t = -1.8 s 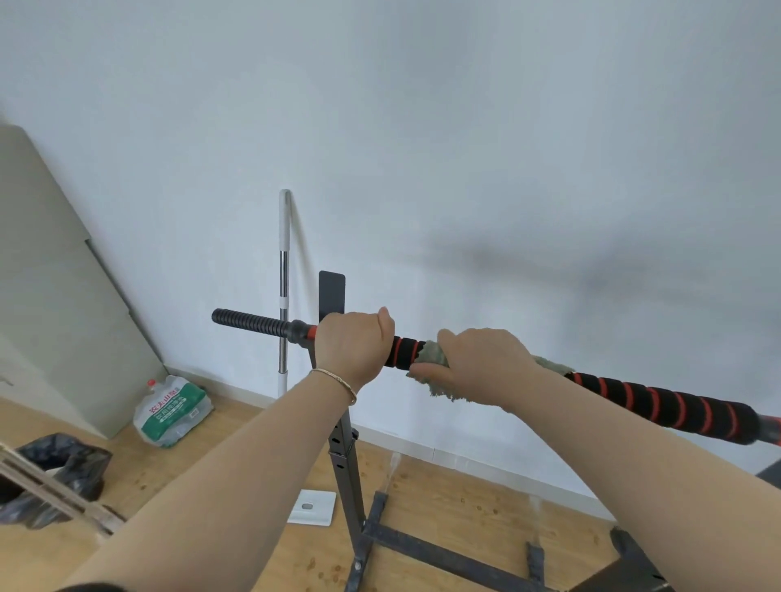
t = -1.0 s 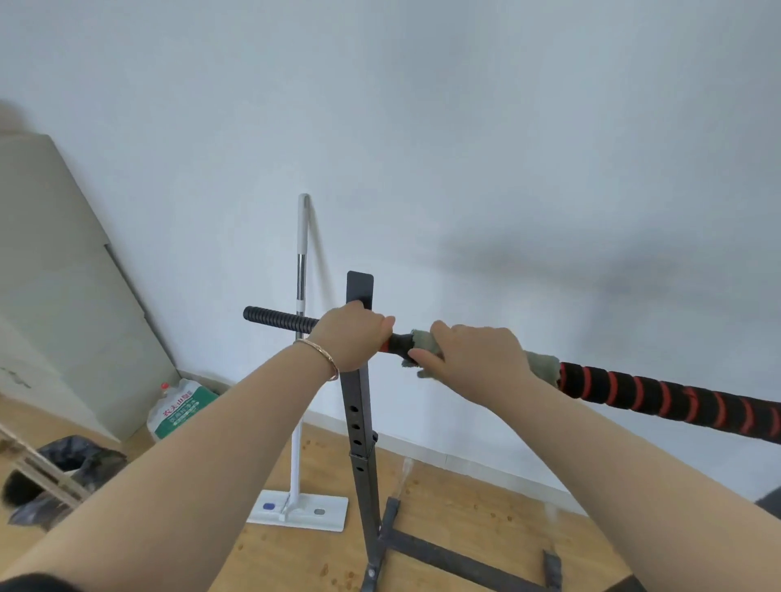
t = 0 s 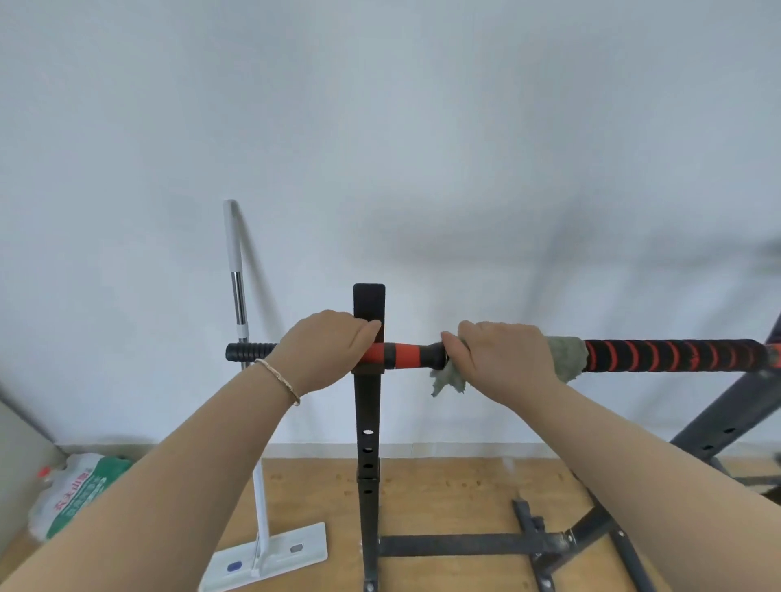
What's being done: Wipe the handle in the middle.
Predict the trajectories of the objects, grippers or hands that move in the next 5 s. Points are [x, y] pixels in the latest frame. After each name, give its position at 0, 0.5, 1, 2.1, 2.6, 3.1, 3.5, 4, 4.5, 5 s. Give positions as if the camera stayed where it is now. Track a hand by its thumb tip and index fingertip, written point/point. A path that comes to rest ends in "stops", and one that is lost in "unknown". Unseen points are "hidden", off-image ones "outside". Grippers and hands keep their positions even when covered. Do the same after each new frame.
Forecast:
gray-green cleaning cloth: [555, 359] [479, 360] [452, 379] [420, 371] [422, 376] [444, 363] [393, 325] [351, 325] [398, 350] [421, 344]
black and red barbell bar with foam grip: [616, 355] [601, 357] [594, 344] [555, 357] [556, 355] [586, 358] [586, 358] [586, 358] [595, 348] [609, 344]
left hand: [355, 344]/[356, 343] [341, 360]/[347, 352] [335, 336]/[337, 331] [306, 358]/[311, 358] [307, 336]/[319, 326] [348, 321]/[339, 344] [314, 286]/[318, 295] [255, 274]/[258, 286] [383, 338]/[389, 333] [424, 358]/[395, 334]
right hand: [458, 356]/[465, 344] [444, 311]/[465, 336] [428, 339]/[433, 342] [379, 316]/[411, 351] [365, 331]/[400, 364] [431, 317]/[448, 338] [413, 287]/[412, 299] [377, 297]/[371, 299] [420, 309]/[462, 341] [427, 290]/[463, 328]

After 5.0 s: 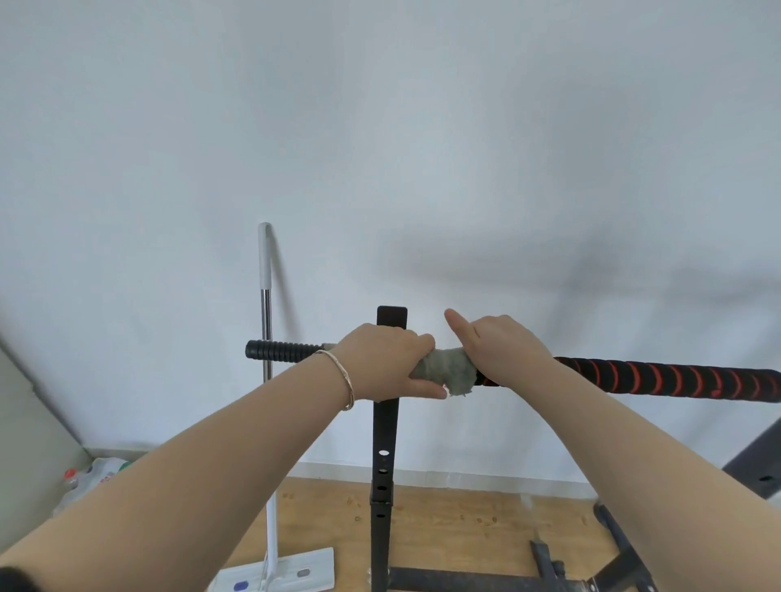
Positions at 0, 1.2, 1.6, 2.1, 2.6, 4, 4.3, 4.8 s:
gray-green cleaning cloth: [442, 367] [367, 357] [329, 355] [317, 368] [314, 367] [334, 319] [374, 320] [415, 324]
black and red barbell bar with foam grip: [628, 377] [603, 384] [589, 382] [578, 379] [562, 368] [597, 379] [619, 381] [619, 381]
left hand: [444, 382]/[416, 357] [373, 359]/[335, 369] [328, 358]/[296, 361] [312, 372]/[321, 358] [325, 358]/[304, 364] [324, 298]/[329, 319] [376, 294]/[380, 295] [398, 298]/[383, 282]
right hand: [449, 315]/[483, 354] [428, 363]/[391, 335] [437, 360]/[401, 331] [432, 359]/[409, 344] [437, 360]/[398, 331] [417, 359]/[410, 350] [389, 327]/[397, 318] [455, 294]/[449, 300]

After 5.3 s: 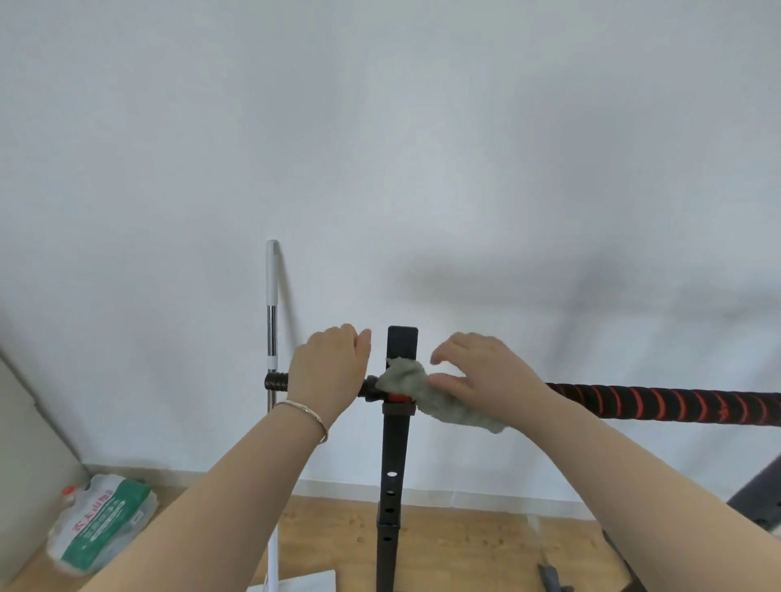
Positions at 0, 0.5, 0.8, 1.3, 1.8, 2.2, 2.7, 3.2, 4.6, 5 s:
gray-green cleaning cloth: [433, 395] [440, 401] [459, 383] [555, 373] [536, 424] [536, 398] [529, 414] [507, 391] [530, 395] [537, 399]
black and red barbell bar with foam grip: [635, 403] [614, 399] [626, 404] [612, 403] [612, 399] [610, 399] [603, 400] [619, 400] [600, 398] [603, 401]
left hand: [356, 348]/[355, 335] [343, 379]/[345, 383] [331, 387]/[342, 382] [466, 364]/[467, 365] [462, 376]/[464, 362] [443, 376]/[452, 349] [448, 373]/[453, 340] [449, 369]/[455, 361] [471, 378]/[481, 376] [479, 395]/[480, 396]
right hand: [425, 374]/[433, 366] [434, 365]/[451, 384] [461, 352]/[461, 341] [562, 323]/[573, 357] [522, 382]/[528, 383] [507, 326]/[505, 362] [505, 365]/[531, 384] [509, 404]/[491, 381] [532, 387]/[552, 389] [542, 370]/[557, 385]

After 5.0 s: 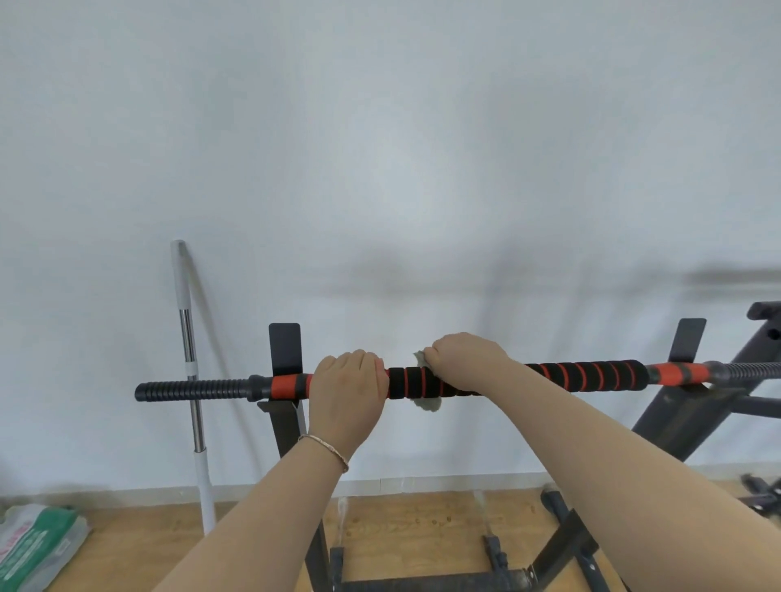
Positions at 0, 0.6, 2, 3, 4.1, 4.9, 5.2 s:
gray-green cleaning cloth: [428, 383] [426, 358] [432, 374] [432, 372] [484, 355] [522, 360] [552, 340]
black and red barbell bar with foam grip: [488, 380] [496, 380] [496, 383] [496, 380] [500, 380] [503, 384] [502, 388]
left hand: [368, 385]/[368, 385] [355, 361]/[366, 361] [368, 376]/[378, 357] [373, 374]/[374, 379] [416, 374]/[430, 372] [442, 374]/[456, 372] [433, 398]/[460, 392]
right hand: [432, 355]/[447, 369] [438, 373]/[436, 337] [425, 366]/[455, 374] [431, 343]/[437, 348] [495, 355]/[506, 367] [527, 350]/[547, 381] [542, 332]/[553, 334]

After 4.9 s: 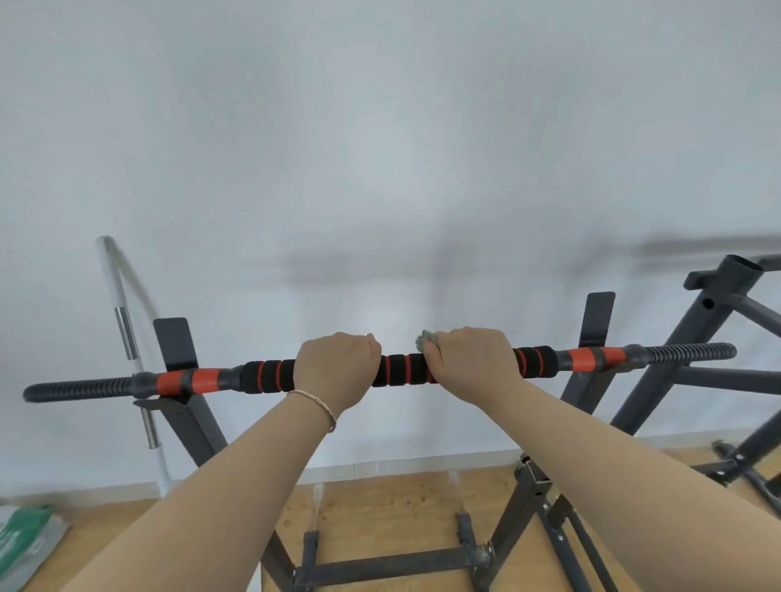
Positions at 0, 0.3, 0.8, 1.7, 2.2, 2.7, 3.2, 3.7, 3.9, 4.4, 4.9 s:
gray-green cleaning cloth: [426, 343] [460, 321] [453, 346] [499, 308] [464, 338] [493, 298] [427, 351] [483, 303] [504, 326] [487, 309] [394, 345]
left hand: [344, 362]/[357, 359] [330, 388]/[353, 380] [367, 358]/[383, 355] [377, 354]/[378, 370] [372, 359]/[377, 369] [361, 367]/[378, 362] [372, 356]/[383, 356] [367, 355]/[383, 356] [365, 353]/[379, 353] [377, 325]/[380, 342] [286, 360]/[301, 349]
right hand: [428, 333]/[452, 363] [449, 314]/[463, 315] [455, 339]/[485, 366] [501, 272]/[489, 308] [470, 325]/[490, 352] [507, 269]/[484, 308] [425, 329]/[442, 349] [490, 279]/[489, 300] [504, 305]/[503, 317] [496, 312]/[489, 305] [416, 359]/[404, 348]

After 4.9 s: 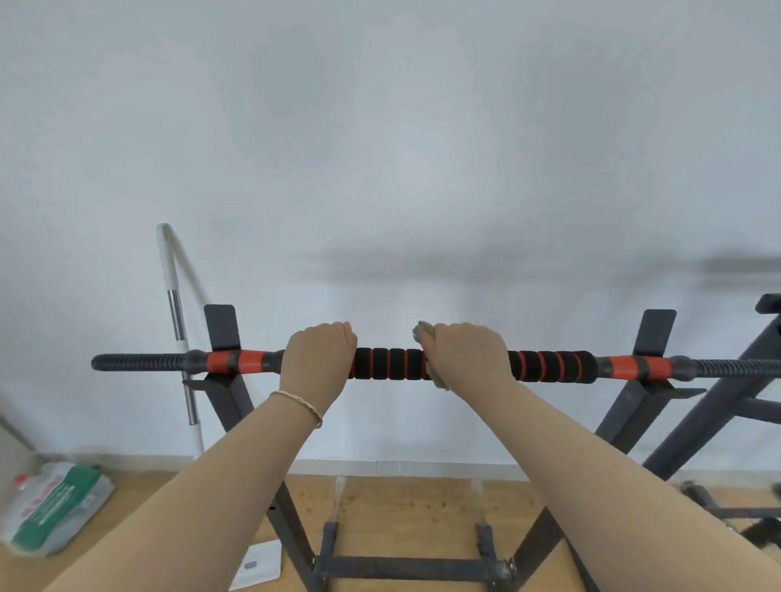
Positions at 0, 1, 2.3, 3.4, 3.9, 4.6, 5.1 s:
gray-green cleaning cloth: [427, 348] [377, 343] [316, 358] [379, 320] [409, 333] [370, 361] [352, 373]
black and red barbell bar with foam grip: [433, 365] [415, 367] [397, 367] [411, 366] [416, 366] [434, 371] [424, 370]
left hand: [320, 354]/[335, 345] [284, 355]/[314, 344] [284, 357]/[292, 357] [277, 352]/[282, 357] [280, 353]/[273, 369] [286, 368]/[294, 364] [287, 368]/[281, 358]
right hand: [449, 363]/[438, 352] [364, 334]/[386, 352] [313, 330]/[310, 340] [381, 304]/[384, 324] [423, 332]/[429, 328] [366, 320]/[353, 316] [349, 346]/[358, 351]

